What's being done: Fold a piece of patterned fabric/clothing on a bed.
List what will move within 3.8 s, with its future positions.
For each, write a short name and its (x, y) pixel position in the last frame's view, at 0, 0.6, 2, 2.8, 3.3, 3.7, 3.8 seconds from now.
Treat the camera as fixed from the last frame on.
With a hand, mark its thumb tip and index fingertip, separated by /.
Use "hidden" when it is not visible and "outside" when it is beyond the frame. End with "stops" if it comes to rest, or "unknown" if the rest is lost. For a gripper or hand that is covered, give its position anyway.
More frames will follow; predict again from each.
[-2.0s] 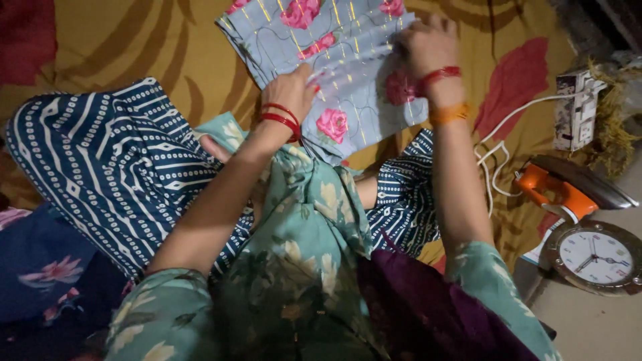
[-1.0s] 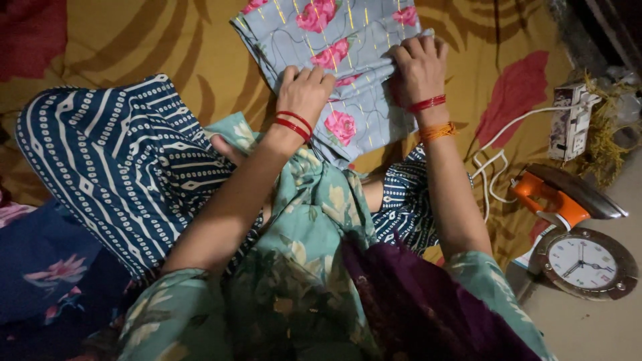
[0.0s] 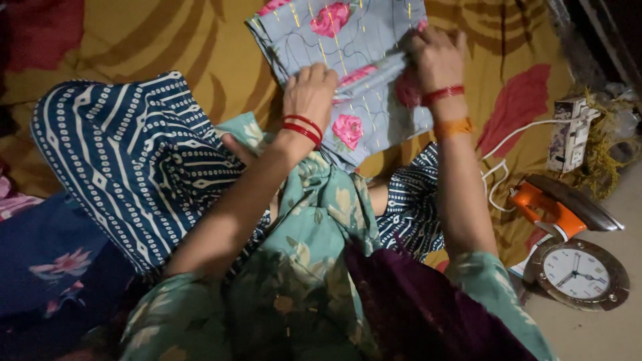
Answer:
light blue fabric with pink roses: (351, 70) (354, 61) (365, 59) (351, 62) (362, 56) (357, 52) (354, 52)
left hand: (323, 87)/(327, 77) (307, 59)/(301, 41) (322, 84)/(319, 70) (319, 76)/(324, 69) (316, 71)/(310, 56) (296, 37)/(298, 29) (296, 37)/(299, 28)
right hand: (419, 53)/(412, 50) (408, 0)/outside (417, 16)/outside (423, 50)/(418, 35) (448, 2)/outside outside unknown

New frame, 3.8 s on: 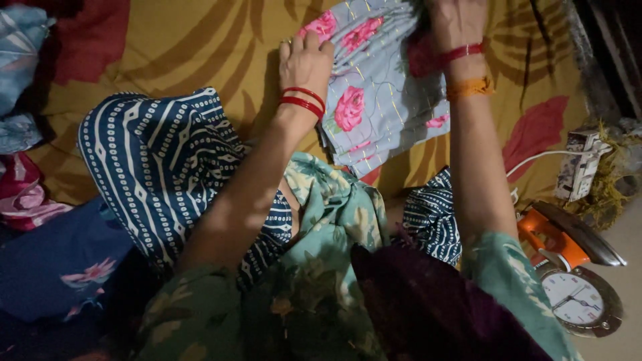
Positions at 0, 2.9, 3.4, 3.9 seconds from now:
left hand: (320, 57)/(324, 48) (331, 87)/(336, 76) (331, 87)/(337, 76) (323, 90)/(327, 70)

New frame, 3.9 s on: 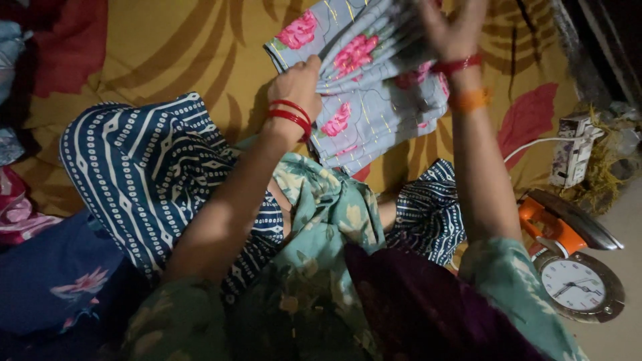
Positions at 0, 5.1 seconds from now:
light blue fabric with pink roses: (363, 72) (446, 30)
left hand: (309, 90)/(312, 70) outside
right hand: (414, 13)/(433, 3) (486, 87)/(515, 62)

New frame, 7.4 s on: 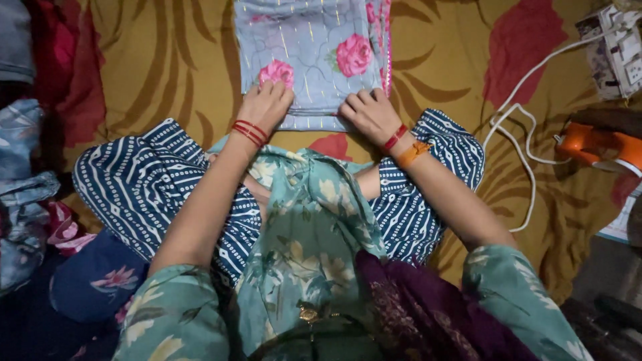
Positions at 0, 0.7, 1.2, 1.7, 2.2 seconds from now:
left hand: (282, 99)/(284, 93) (313, 64)/(309, 39) (281, 51)/(254, 19) (277, 76)/(251, 73) (270, 82)/(254, 63)
right hand: (350, 111)/(349, 106) (327, 69)/(328, 46) (364, 42)/(415, 13) (356, 74)/(380, 58) (355, 72)/(360, 54)

